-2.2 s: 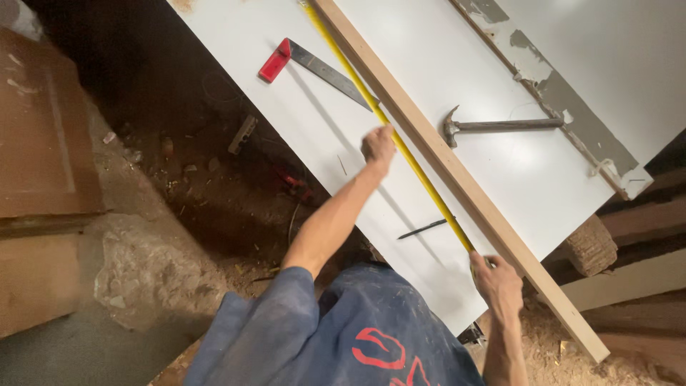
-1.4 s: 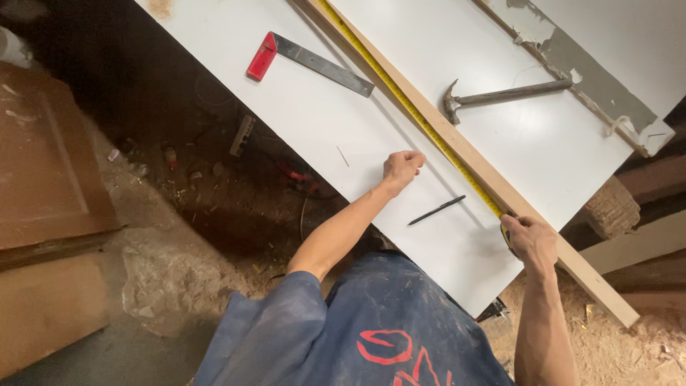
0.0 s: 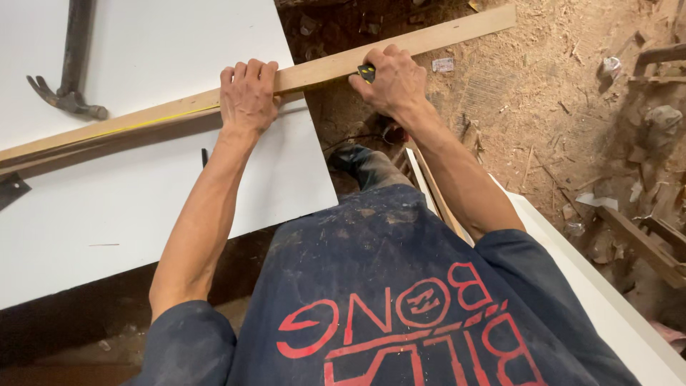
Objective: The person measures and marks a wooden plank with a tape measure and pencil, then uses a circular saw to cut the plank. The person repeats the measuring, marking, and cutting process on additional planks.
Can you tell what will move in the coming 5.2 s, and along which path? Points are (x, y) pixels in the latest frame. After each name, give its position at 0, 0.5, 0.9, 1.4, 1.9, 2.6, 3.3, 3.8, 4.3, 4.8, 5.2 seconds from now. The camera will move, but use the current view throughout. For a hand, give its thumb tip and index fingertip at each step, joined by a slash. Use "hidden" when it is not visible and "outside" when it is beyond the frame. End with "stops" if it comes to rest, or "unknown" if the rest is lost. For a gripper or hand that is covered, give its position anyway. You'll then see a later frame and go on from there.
yellow and black tape measure: (369, 72) (392, 58) (388, 56) (388, 57) (395, 56) (391, 57) (386, 62) (384, 74) (382, 72) (381, 79) hidden
long wooden plank: (204, 107) (115, 116) (152, 114) (162, 103) (186, 94) (146, 91) (95, 122) (175, 90) (141, 104) (144, 116) hidden
black pencil: (205, 157) (205, 157) (205, 157) (205, 157) (205, 157) (205, 157) (220, 172) (431, 67) (425, 55) (432, 64) (367, 133)
left hand: (278, 99)/(273, 67) (181, 111)/(185, 91) (105, 132)/(107, 118) (308, 85)/(298, 71) (344, 68)/(337, 67) (353, 51)/(339, 50) (343, 59)/(330, 61) (342, 69)/(328, 70) (328, 79)/(348, 63) (346, 82)/(349, 79) unknown
right hand: (353, 78)/(369, 63) (372, 68)/(391, 61) (372, 65)/(381, 49) (376, 63)/(378, 56) (380, 64)/(381, 54) (375, 76)/(378, 66) (241, 186)/(238, 180) (393, 79)/(409, 80) (394, 57)/(408, 61) (424, 74)/(418, 70) (374, 118)/(360, 108)

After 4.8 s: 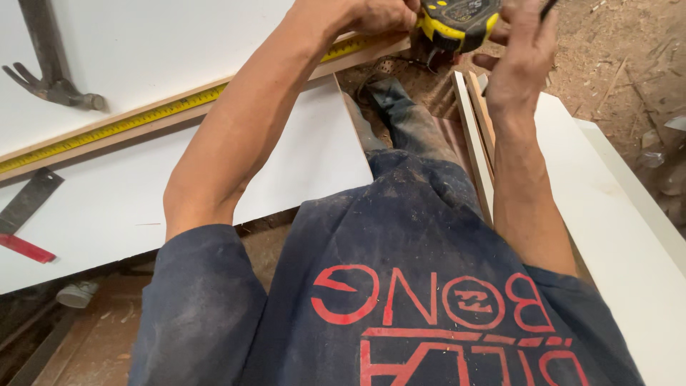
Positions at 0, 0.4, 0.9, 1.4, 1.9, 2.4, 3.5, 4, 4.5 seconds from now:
black pencil: (548, 9) (444, 136) (435, 104) (431, 101) (434, 95) (431, 91) (430, 91) (430, 94) (427, 97)
right hand: (529, 15)/(519, 4) (443, 91)/(424, 75) (408, 76)/(411, 60) (401, 67)/(408, 59) (401, 62)/(408, 55) (397, 59)/(403, 54) (397, 55)/(402, 52) (397, 61)/(403, 55) (396, 65)/(401, 58)

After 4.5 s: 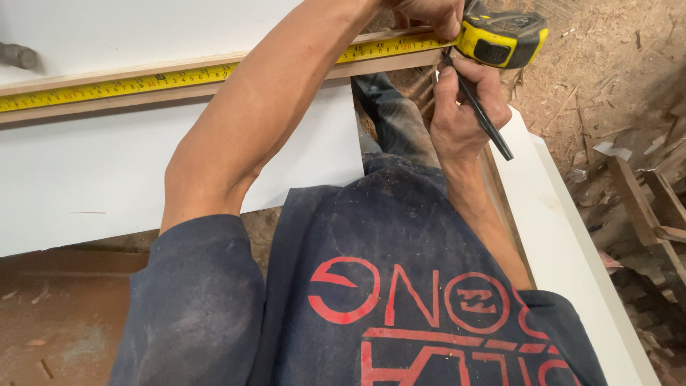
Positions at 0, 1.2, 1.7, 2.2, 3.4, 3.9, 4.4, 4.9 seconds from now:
yellow and black tape measure: hidden hidden hidden (455, 16) (403, 92) (330, 79) (234, 19) (205, 42)
long wooden plank: hidden hidden hidden (142, 44) outside stops
black pencil: (479, 109) (480, 111) (506, 125) (482, 25) (416, 60) (320, 51) (231, 44) (210, 36)
right hand: (450, 67)/(456, 61) (451, 69)/(455, 68) (489, 77)/(499, 63) (449, 19)/outside (372, 71)/(384, 78) (284, 67)/(314, 72) (198, 38)/(227, 3) (171, 36)/outside

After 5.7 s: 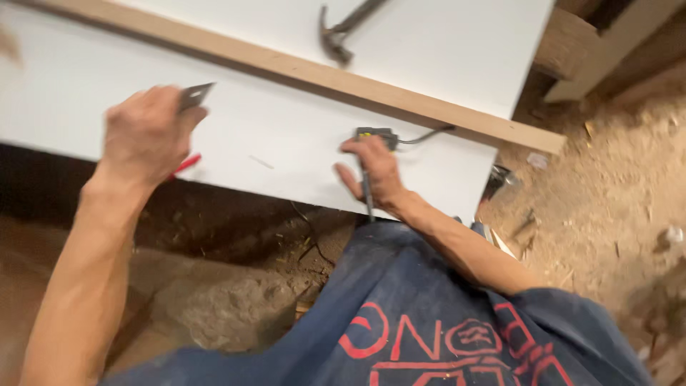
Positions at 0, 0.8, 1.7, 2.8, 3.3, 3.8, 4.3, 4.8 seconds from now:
long wooden plank: (257, 58) (257, 58) (286, 69) (289, 77) stops
black pencil: (368, 193) (512, 212) (535, 165) (539, 168) (539, 168) (550, 173) (565, 155) (568, 153)
try square with red handle: (184, 105) (574, 128) (582, 115) (581, 111) (579, 108) (577, 107) (576, 104) (571, 104)
left hand: (202, 109)/(179, 109) (582, 6)/(536, 4) (493, 145)/(540, 125) (490, 147)/(535, 126) (489, 147)/(534, 126) (490, 147)/(534, 127) (489, 146)/(531, 127) (488, 146)/(528, 126)
right hand: (331, 163)/(338, 146) (508, 172)/(506, 170) (535, 134)/(528, 132) (539, 137)/(528, 134) (536, 137)/(528, 134) (550, 156)/(545, 146) (557, 136)/(557, 133) (558, 131)/(559, 128)

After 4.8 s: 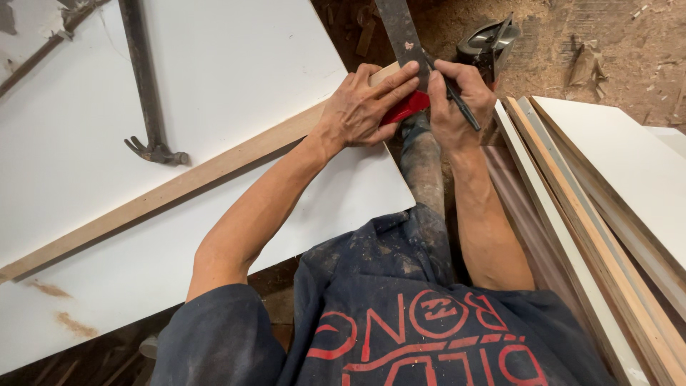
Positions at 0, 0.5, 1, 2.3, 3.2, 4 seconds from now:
long wooden plank: (220, 168) (221, 166) (205, 169) stops
black pencil: (454, 96) (488, 93) (386, 112) (258, 205) stops
try square with red handle: (409, 49) (411, 48) (236, 148) (328, 300) stops
red and grey circular saw: (487, 48) (487, 48) (487, 48) (487, 48) (484, 64) (514, 248)
left hand: (392, 125)/(414, 78) (394, 125)/(415, 77) (312, 176)/(283, 153) (455, 136)/(454, 136) (446, 115)/(437, 113) (325, 161)/(307, 132)
right hand: (436, 72)/(439, 64) (470, 82)/(452, 94) (337, 163)/(360, 163) (464, 100)/(465, 107) (451, 98)/(451, 97) (459, 251)/(473, 238)

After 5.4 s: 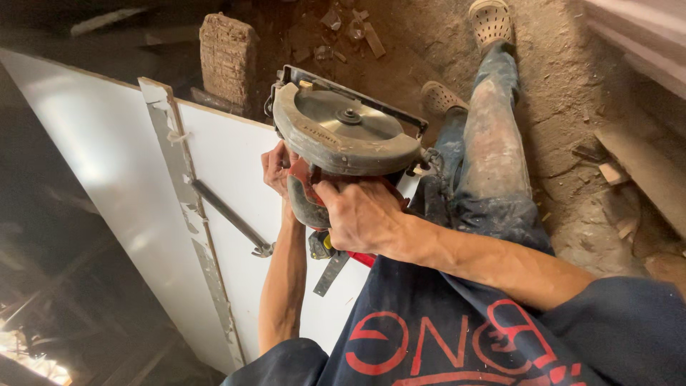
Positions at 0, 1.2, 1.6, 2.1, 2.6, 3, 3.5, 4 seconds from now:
long wooden plank: hidden hidden hidden hidden (305, 245) (305, 246) (301, 259) (302, 262)
left hand: (296, 146)/(283, 140) (300, 144)/(290, 141) (298, 145)/(290, 140) (302, 149)/(291, 140) (304, 153)/(301, 148) (305, 154)/(300, 149) (305, 158)/(301, 153) (307, 161)/(305, 161)

